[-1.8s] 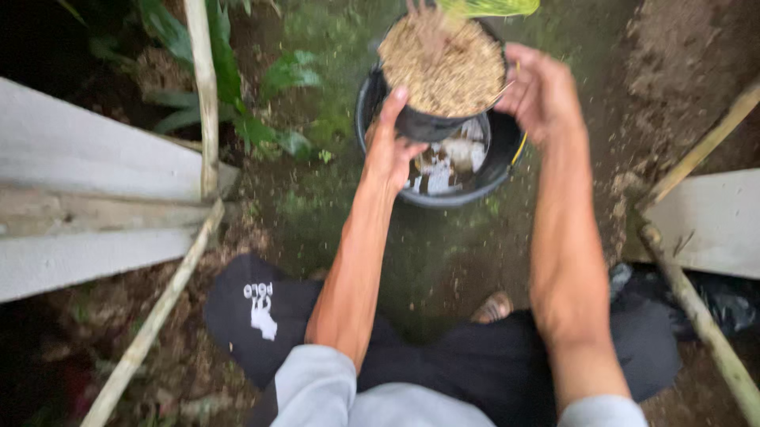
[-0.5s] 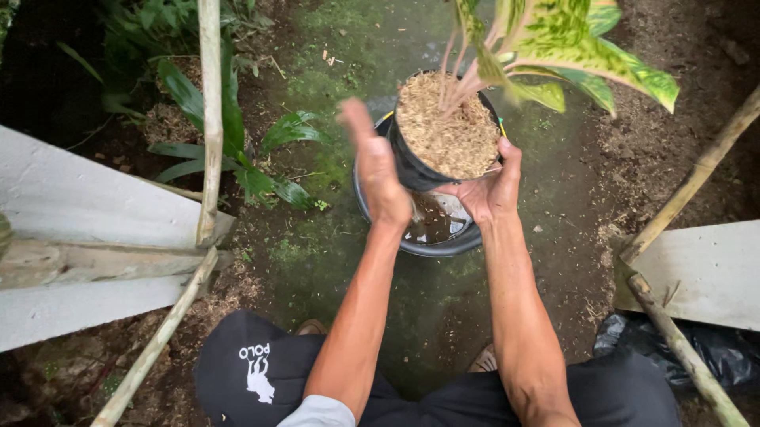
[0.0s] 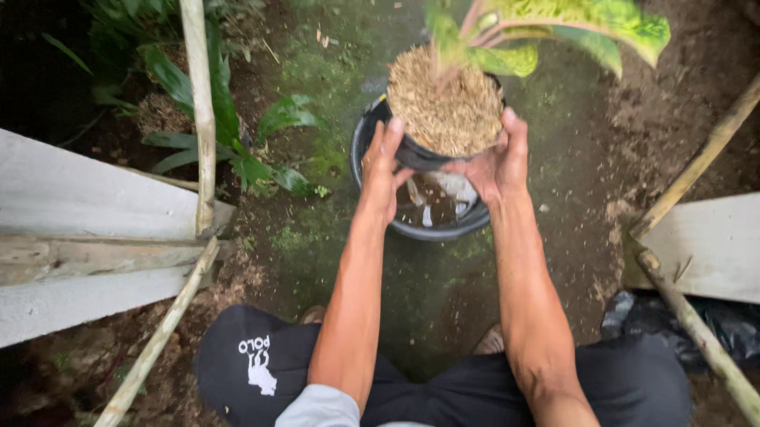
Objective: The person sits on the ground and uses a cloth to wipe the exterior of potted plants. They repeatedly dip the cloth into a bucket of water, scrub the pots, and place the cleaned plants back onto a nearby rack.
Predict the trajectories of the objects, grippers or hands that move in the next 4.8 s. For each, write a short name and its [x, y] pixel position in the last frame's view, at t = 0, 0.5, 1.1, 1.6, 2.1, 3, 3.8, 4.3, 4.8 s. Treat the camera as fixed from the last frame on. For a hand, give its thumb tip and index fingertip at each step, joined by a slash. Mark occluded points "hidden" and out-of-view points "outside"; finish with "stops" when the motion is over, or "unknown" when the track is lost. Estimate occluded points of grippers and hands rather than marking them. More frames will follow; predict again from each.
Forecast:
yellow-green leafy plant in black pot: [448, 85] [381, 70] [379, 67] [377, 73] [397, 75] [421, 85] [427, 110] [392, 93] [421, 90]
grey wiping cloth: [427, 184] [427, 184] [418, 159] hidden [394, 139] [470, 128] [502, 172] [488, 121] [539, 156]
left hand: [394, 127]/[380, 124] [342, 124]/[357, 113] [344, 126]/[355, 118] [351, 129]/[371, 120] [389, 139]/[361, 119] [399, 149]/[397, 129] [397, 168]/[420, 157] [379, 141]/[403, 128] [399, 162]/[412, 145]
right hand: [509, 111]/[464, 93] [425, 182]/[422, 184] [460, 143]/[447, 144] [423, 154]/[443, 132] [483, 104]/[466, 68] [529, 86]/[491, 75] [547, 61]/[467, 66] [449, 132]/[457, 109] [540, 64]/[474, 56]

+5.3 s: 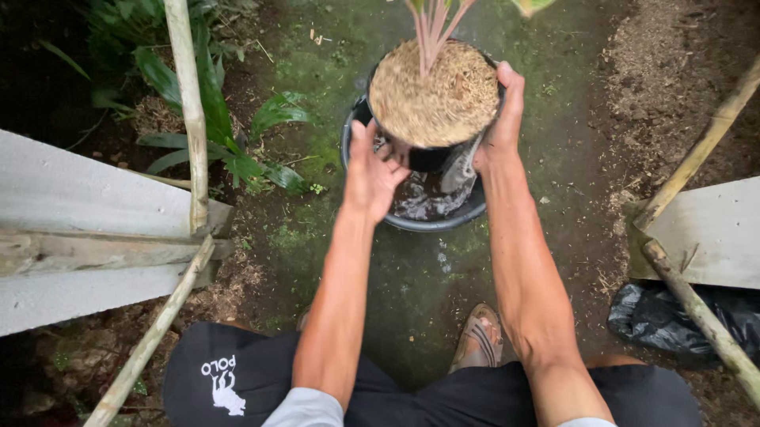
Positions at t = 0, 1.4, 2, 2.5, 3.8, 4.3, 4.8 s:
yellow-green leafy plant in black pot: [432, 81] [422, 56] [414, 67] [354, 60] [406, 64] [372, 64] [411, 73]
grey wiping cloth: [461, 166] [484, 103] [463, 148] [444, 159] [466, 138] [425, 133] [460, 172]
left hand: [360, 127]/[377, 116] [410, 127]/[401, 107] [400, 146]/[411, 135] [338, 131]/[370, 119] [376, 146]/[391, 133] [358, 128]/[388, 118] [372, 156]/[398, 142]
right hand: [507, 68]/[465, 63] [475, 109]/[467, 84] [518, 53]/[443, 50] [396, 186]/[388, 171] [503, 32]/[448, 32] [380, 165]/[417, 109] [501, 62]/[501, 44]

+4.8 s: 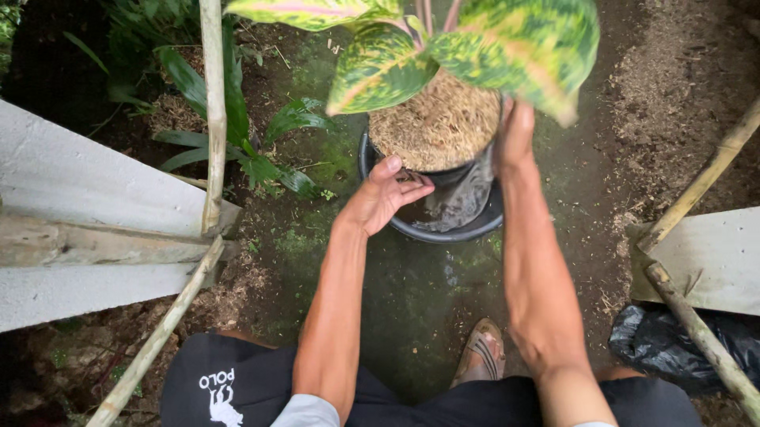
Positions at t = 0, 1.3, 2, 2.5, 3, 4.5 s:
yellow-green leafy plant in black pot: [436, 85] [505, 97] [475, 97] [448, 80] [449, 105] [438, 106]
grey wiping cloth: [475, 184] [497, 181] [485, 183] [490, 143] hidden [482, 188]
left hand: [395, 164]/[418, 151] [429, 161]/[429, 146] [428, 151]/[429, 143] [418, 135]/[403, 114] [402, 162]/[405, 139] [395, 150]/[412, 131]
right hand: [524, 80]/[522, 62] [561, 120]/[530, 99] [532, 119]/[510, 102] [443, 166]/[457, 148] [534, 80]/[490, 70] [527, 84]/[507, 76]

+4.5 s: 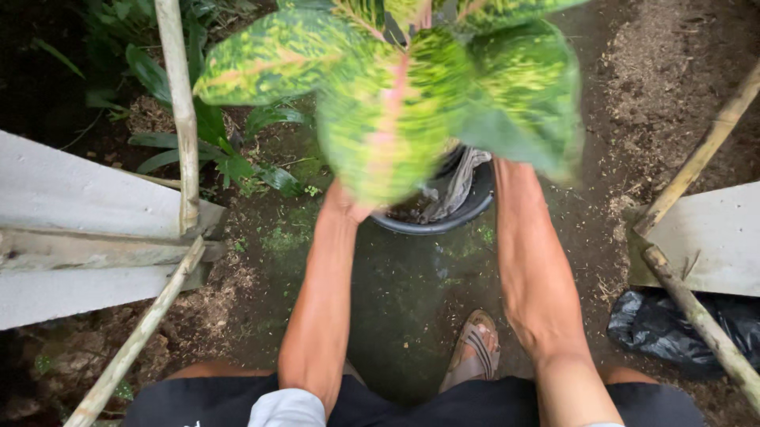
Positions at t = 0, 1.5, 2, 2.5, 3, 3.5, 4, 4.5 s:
yellow-green leafy plant in black pot: [410, 95] [405, 60] [404, 78] [403, 93] [356, 66] [391, 78] [456, 76] [422, 79]
grey wiping cloth: [463, 178] [441, 135] [489, 105] [445, 157] [425, 181] [430, 185] hidden hidden
left hand: [362, 142]/[384, 122] [381, 118]/[405, 110] [384, 148]/[398, 137] [351, 135]/[391, 130] [311, 116]/[363, 118] [357, 131]/[385, 120] [353, 133]/[381, 113] [394, 137]/[405, 125]
right hand: [502, 67]/[484, 61] [400, 163]/[425, 126] [536, 5]/[445, 29] [451, 85]/[436, 77] [440, 179]/[437, 173] [482, 51]/[447, 29] [530, 66]/[487, 52] [532, 71]/[480, 47]

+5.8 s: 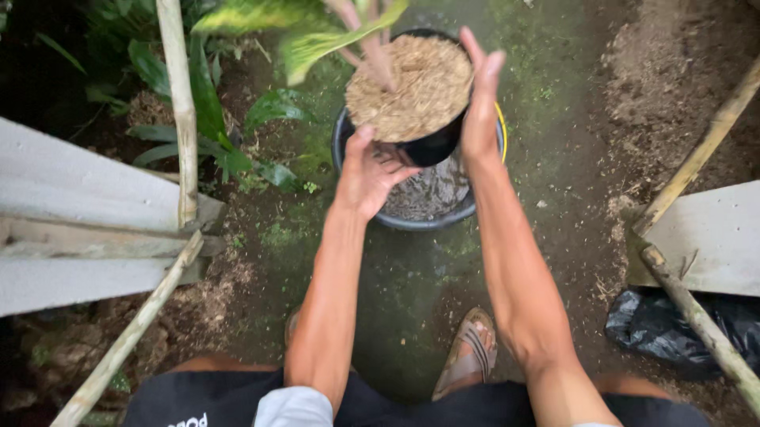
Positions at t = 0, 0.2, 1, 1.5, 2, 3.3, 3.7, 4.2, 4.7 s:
yellow-green leafy plant in black pot: [401, 83] [392, 84] [473, 58] [477, 71] [444, 90] [472, 104] [550, 61] [562, 41] [619, 38]
left hand: [366, 132]/[382, 124] [353, 128]/[384, 125] [421, 122]/[423, 110] [423, 123]/[439, 114] [374, 122]/[394, 114] [388, 135]/[404, 130] [406, 181]/[399, 169] [436, 65]/[442, 53] [449, 140]/[442, 127]
right hand: [497, 70]/[462, 40] [466, 69]/[449, 89] [523, 119]/[505, 98] [571, 69]/[536, 83] [502, 93]/[488, 96] [532, 128]/[506, 111] [589, 117]/[582, 96] [601, 101]/[586, 87] [675, 104]/[659, 91]

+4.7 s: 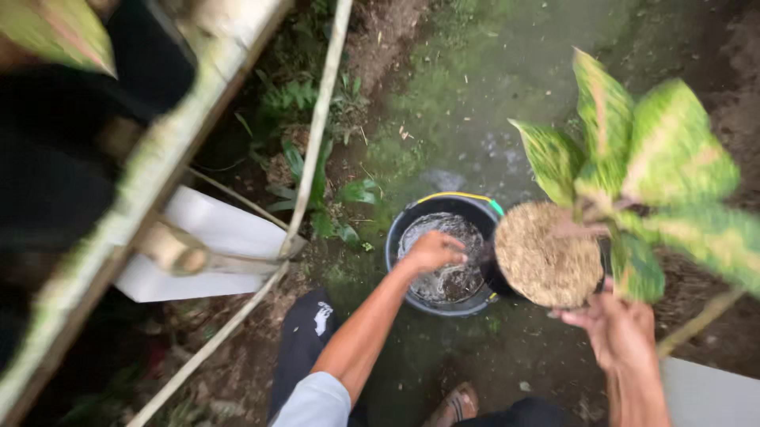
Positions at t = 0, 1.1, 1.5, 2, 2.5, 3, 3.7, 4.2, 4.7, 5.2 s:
yellow-green leafy plant in black pot: [582, 231] outside outside outside outside outside outside outside outside outside
left hand: [461, 253]/[464, 238] outside outside/[165, 15] outside [280, 156]/[316, 160] [295, 345]/[303, 300] [275, 325]/[277, 290] [288, 302]/[277, 279] [246, 325]/[242, 289] [269, 112]/[275, 113]
right hand: [601, 288]/[601, 273] outside outside outside outside outside outside outside outside outside

